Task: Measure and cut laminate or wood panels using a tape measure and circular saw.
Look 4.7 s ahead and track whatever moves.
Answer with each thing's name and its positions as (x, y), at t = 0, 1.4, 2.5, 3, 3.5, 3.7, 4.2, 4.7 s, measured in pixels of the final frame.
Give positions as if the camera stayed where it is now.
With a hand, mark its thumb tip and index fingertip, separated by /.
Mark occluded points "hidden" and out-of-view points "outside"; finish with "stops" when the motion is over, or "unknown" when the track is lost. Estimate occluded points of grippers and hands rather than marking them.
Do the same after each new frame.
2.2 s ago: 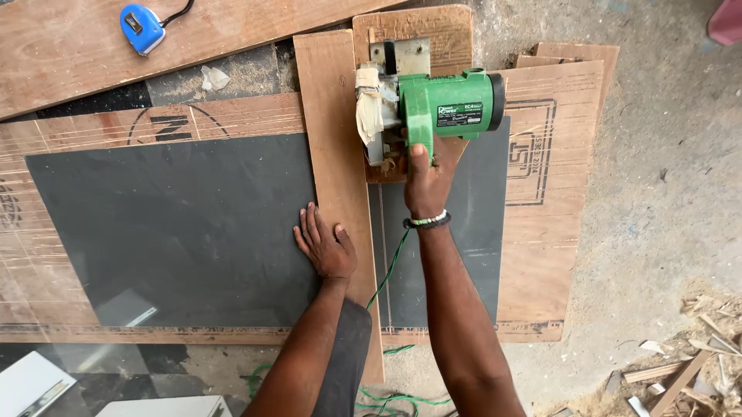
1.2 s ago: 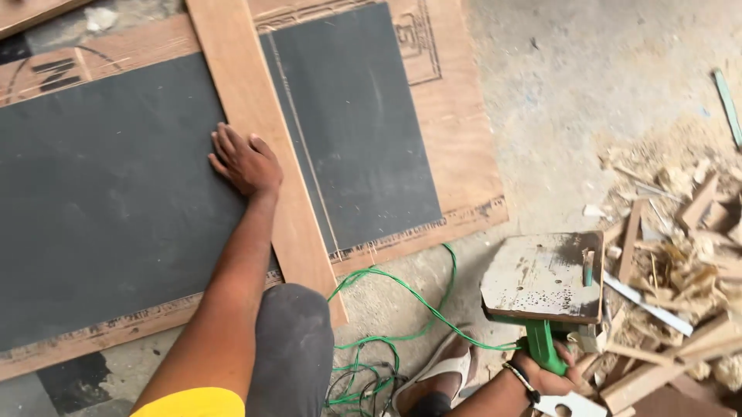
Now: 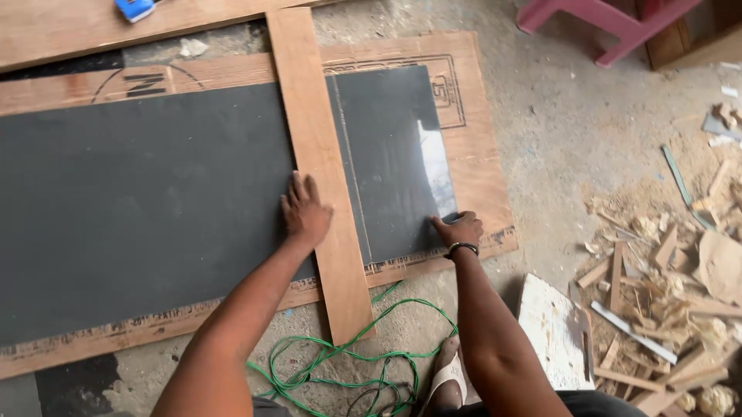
small dark grey laminate piece: (397, 162) outside outside outside outside outside outside outside
left hand: (334, 207)/(306, 173) outside outside outside outside outside outside outside
right hand: (431, 216)/(462, 214) outside outside outside outside outside outside outside

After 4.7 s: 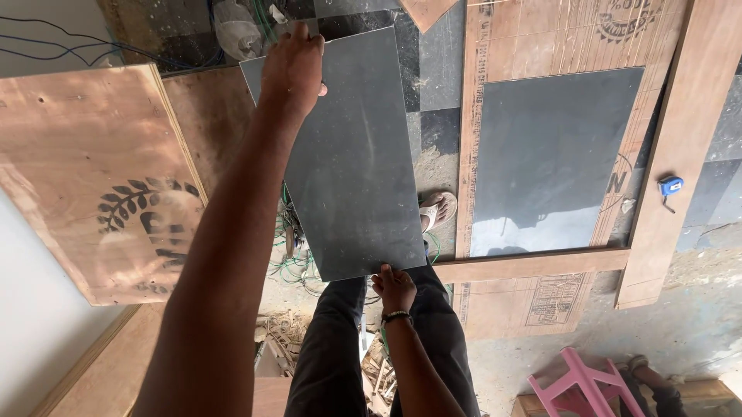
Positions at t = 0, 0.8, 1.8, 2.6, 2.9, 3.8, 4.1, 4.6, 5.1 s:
small dark grey laminate piece: (348, 156) (337, 160) (343, 162) (458, 211) (650, 219) outside outside outside outside
left hand: (322, 92)/(313, 46) (284, 167)/(265, 164) (290, 172)/(295, 180) (413, 215)/(400, 222) (644, 183)/(601, 192) outside outside outside outside
right hand: (385, 264)/(386, 271) (440, 231)/(439, 231) (411, 156)/(416, 148) (528, 225)/(517, 226) (683, 256)/(661, 259) outside outside outside outside

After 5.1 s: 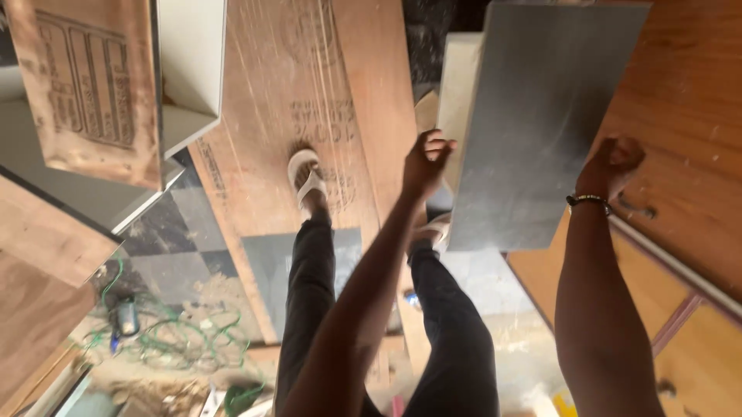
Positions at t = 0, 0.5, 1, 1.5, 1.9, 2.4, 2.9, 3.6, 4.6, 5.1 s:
short plywood guide strip: (335, 346) (335, 346) (335, 346) (335, 346) (335, 346) (335, 346) (335, 349) (347, 375) (363, 370) (373, 367)
blue tape measure: (413, 299) (413, 299) (413, 299) (413, 299) (413, 299) (413, 299) (413, 299) (413, 299) (342, 304) (310, 306)
left hand: (454, 146)/(441, 135) (180, 280)/(180, 274) (201, 281)/(204, 270) (144, 394)/(147, 374) (176, 413)/(178, 395) (189, 366)/(183, 351) (331, 301)/(341, 290) (335, 296)/(343, 286) (330, 291)/(338, 278) (326, 293)/(339, 279)
right hand: (601, 136)/(616, 137) (247, 287)/(247, 277) (347, 366)/(361, 354) outside outside outside (301, 353)/(323, 363) (337, 364)/(339, 371) unknown

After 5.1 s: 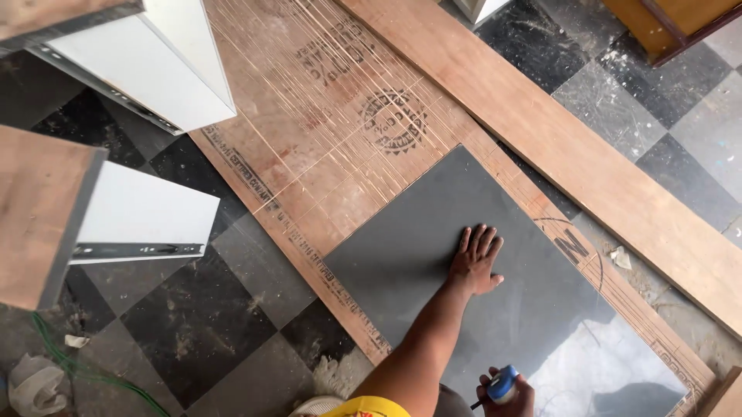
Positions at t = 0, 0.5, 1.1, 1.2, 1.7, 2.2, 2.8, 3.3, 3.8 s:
blue tape measure: (502, 385) (505, 367) (515, 320) (545, 305) (231, 111) outside outside outside (164, 56)
left hand: (498, 282)/(496, 239) (423, 350)/(421, 331) (318, 257)/(321, 262) (283, 216)/(291, 224) (264, 170)/(221, 168) (279, 174)/(234, 161) stops

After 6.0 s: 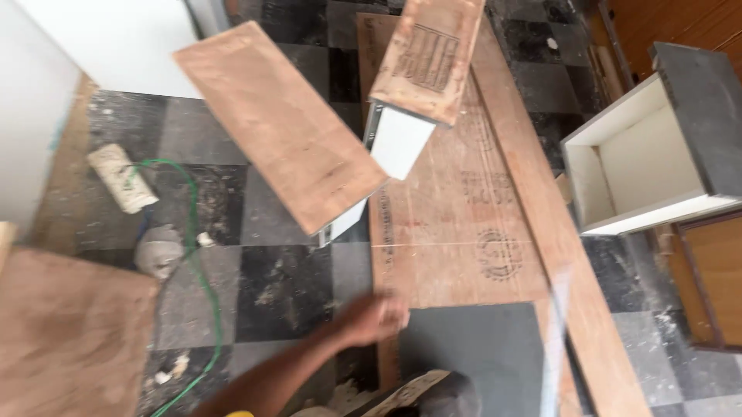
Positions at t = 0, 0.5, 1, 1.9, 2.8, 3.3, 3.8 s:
blue tape measure: hidden hidden hidden (378, 129) outside outside outside
left hand: (395, 315)/(396, 304) (352, 210)/(321, 157) (351, 205)/(321, 148) (314, 158)/(309, 155) outside outside outside

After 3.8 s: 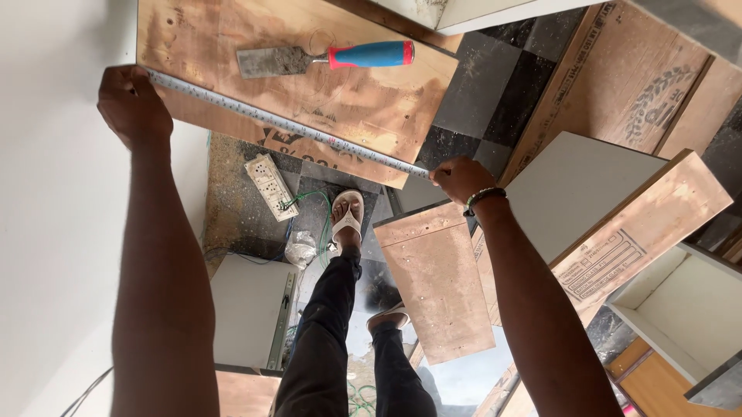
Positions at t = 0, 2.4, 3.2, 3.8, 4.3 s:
blue tape measure: (441, 177) (420, 183) stops
right hand: (435, 174)/(434, 181) (418, 176)/(412, 179) (422, 178)/(414, 181) (418, 182)/(419, 186) (419, 181)/(424, 187)

